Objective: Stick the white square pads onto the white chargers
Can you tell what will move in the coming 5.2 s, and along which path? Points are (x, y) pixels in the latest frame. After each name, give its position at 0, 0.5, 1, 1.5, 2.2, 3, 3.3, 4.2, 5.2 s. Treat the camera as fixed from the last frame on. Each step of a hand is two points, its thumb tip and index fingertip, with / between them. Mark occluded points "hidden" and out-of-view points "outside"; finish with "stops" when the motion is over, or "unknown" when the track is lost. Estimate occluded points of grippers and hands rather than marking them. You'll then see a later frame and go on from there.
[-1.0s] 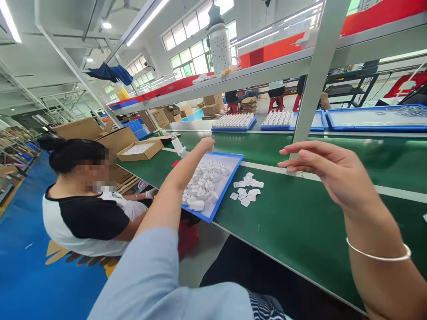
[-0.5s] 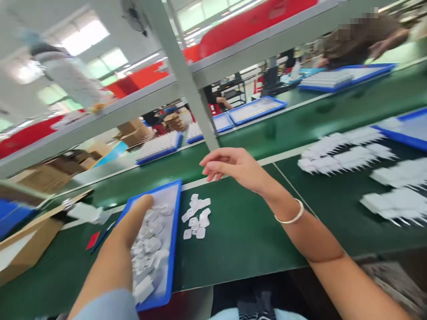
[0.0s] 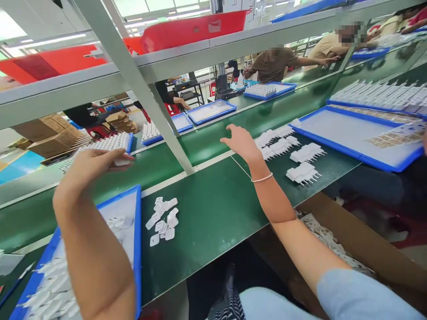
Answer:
pair of white chargers: hidden (255, 148) (230, 153) (135, 176) (160, 196) (150, 187) (144, 192) stops
white square pad: hidden (194, 167) (180, 159) (117, 159) (158, 173) (166, 161) (150, 182) (152, 183) (155, 183)
right hand: (225, 140)/(229, 132) (253, 154)/(260, 150) (225, 159)/(231, 147) (146, 194)/(147, 163) (159, 172)/(158, 168) (172, 163)/(161, 150) (157, 183)/(148, 170) (158, 183)/(149, 172) (154, 187)/(157, 170)

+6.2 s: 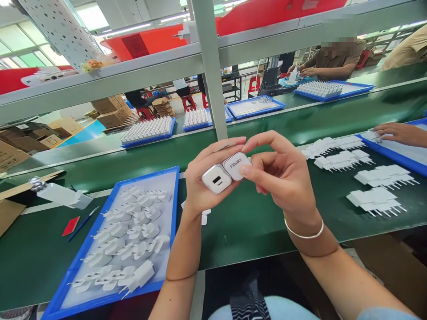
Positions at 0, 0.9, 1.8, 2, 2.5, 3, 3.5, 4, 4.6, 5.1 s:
pair of white chargers: (226, 173) (220, 173) (225, 175) (225, 175) (232, 179) (227, 170) (216, 171) (217, 172) stops
white square pad: (238, 166) (232, 165) (234, 163) (235, 168) (241, 174) (237, 166) hidden hidden hidden hidden
white square pad: (229, 147) (222, 146) (229, 148) (230, 149) (242, 149) (241, 140) (219, 172) stops
left hand: (250, 177)/(249, 151) (246, 178)/(246, 150) (237, 173)/(244, 150) (242, 179)/(244, 157) (244, 185)/(250, 166) (243, 180)/(243, 158) (235, 172)/(237, 148) (232, 172)/(236, 149) (231, 171)/(236, 151) (232, 172)/(240, 154)
right hand: (236, 170)/(245, 155) (241, 161)/(242, 153) (226, 166)/(241, 155) (234, 160)/(240, 157) (245, 142)/(243, 143) (248, 144)/(245, 132) (228, 172)/(221, 160) (226, 173)/(221, 161) (225, 172)/(221, 160) (223, 180)/(232, 151)

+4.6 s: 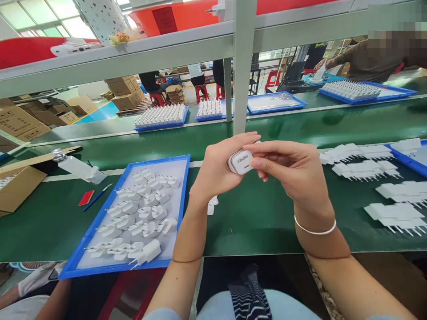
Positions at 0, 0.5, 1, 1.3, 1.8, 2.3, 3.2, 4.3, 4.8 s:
pair of white chargers: (238, 162) (241, 163) (242, 165) (243, 165) (246, 161) (249, 161) (252, 163) hidden hidden
left hand: (252, 162)/(263, 142) (253, 163)/(267, 145) (251, 164)/(267, 146) (251, 164)/(268, 145) (252, 162)/(268, 142) (266, 168)/(271, 145) (255, 165)/(268, 154) unknown
right hand: (249, 162)/(247, 148) (248, 168)/(259, 141) (248, 169)/(261, 144) (247, 167)/(261, 145) (247, 164)/(260, 145) (256, 155)/(265, 147) (244, 171)/(257, 155) (330, 100)/(320, 111) (326, 138)/(337, 133)

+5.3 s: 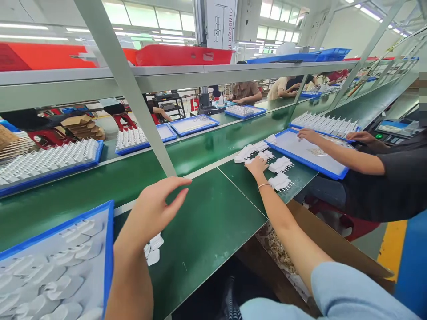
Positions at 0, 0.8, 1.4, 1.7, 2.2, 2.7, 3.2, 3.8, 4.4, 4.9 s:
pair of white chargers: (251, 161) (183, 177) outside outside outside outside (9, 211) (155, 191) (160, 187) (155, 190)
white square pad: hidden hidden hidden hidden hidden hidden (162, 241) (170, 170) (184, 161) (177, 169)
white square pad: hidden hidden hidden hidden hidden hidden hidden (160, 173) (166, 167) (150, 167)
left hand: (186, 192)/(192, 186) (206, 196)/(180, 160) outside outside (8, 221)/outside (42, 209)/(11, 186) (56, 202)/(21, 183) (173, 202)/(169, 184) (184, 195)/(172, 175) (180, 190)/(163, 171)
right hand: (249, 160)/(254, 158) (174, 196)/(192, 163) (145, 215)/(146, 209) (159, 230)/(161, 224) (160, 241)/(161, 234) unknown

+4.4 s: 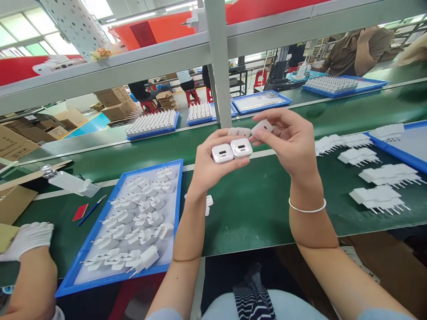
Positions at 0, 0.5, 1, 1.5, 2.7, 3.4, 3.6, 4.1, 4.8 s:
pair of white chargers: (232, 150) (229, 151) (230, 156) (231, 159) (233, 162) (234, 161) (234, 160) (225, 162) (227, 154)
white square pad: (262, 129) (256, 136) (254, 142) (242, 148) (244, 153) (243, 152) (242, 151) (236, 159) (234, 147)
white square pad: (242, 132) (230, 128) (232, 128) (234, 127) (242, 131) (242, 131) (241, 129) (237, 138) (242, 147)
white square pad: (233, 132) hidden hidden hidden hidden hidden hidden (228, 140) (229, 134)
left hand: (252, 164)/(246, 142) (252, 158)/(242, 134) (252, 158)/(241, 136) (251, 160)/(241, 136) (248, 158)/(252, 143) (248, 160)/(252, 144) (250, 162)/(247, 141) (245, 170)/(245, 149) (244, 157)/(242, 141)
right hand: (254, 131)/(253, 122) (258, 134)/(266, 132) (254, 139)/(260, 137) (243, 148)/(246, 139) (242, 155)/(259, 145) (240, 156)/(260, 149) (239, 153)/(259, 150) (242, 140)/(247, 128) (243, 147)/(246, 142)

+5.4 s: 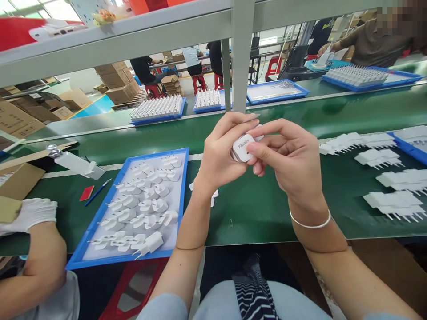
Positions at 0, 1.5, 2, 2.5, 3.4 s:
pair of white chargers: (243, 148) (253, 147) (256, 149) (250, 146) (254, 160)
white square pad: hidden (262, 138) (266, 147) (262, 145) (269, 155)
white square pad: (245, 148) (249, 153) (247, 152) (240, 148) (239, 165)
white square pad: (254, 117) (265, 123) (268, 126) (283, 113) (426, 104)
left hand: (267, 150)/(264, 128) (266, 149)/(278, 132) (272, 156)/(280, 138) (270, 161)/(273, 138) (278, 171)/(283, 137)
right hand: (246, 147)/(252, 141) (248, 148)/(276, 137) (263, 133)/(274, 123) (295, 108)/(301, 114) outside/(416, 117)

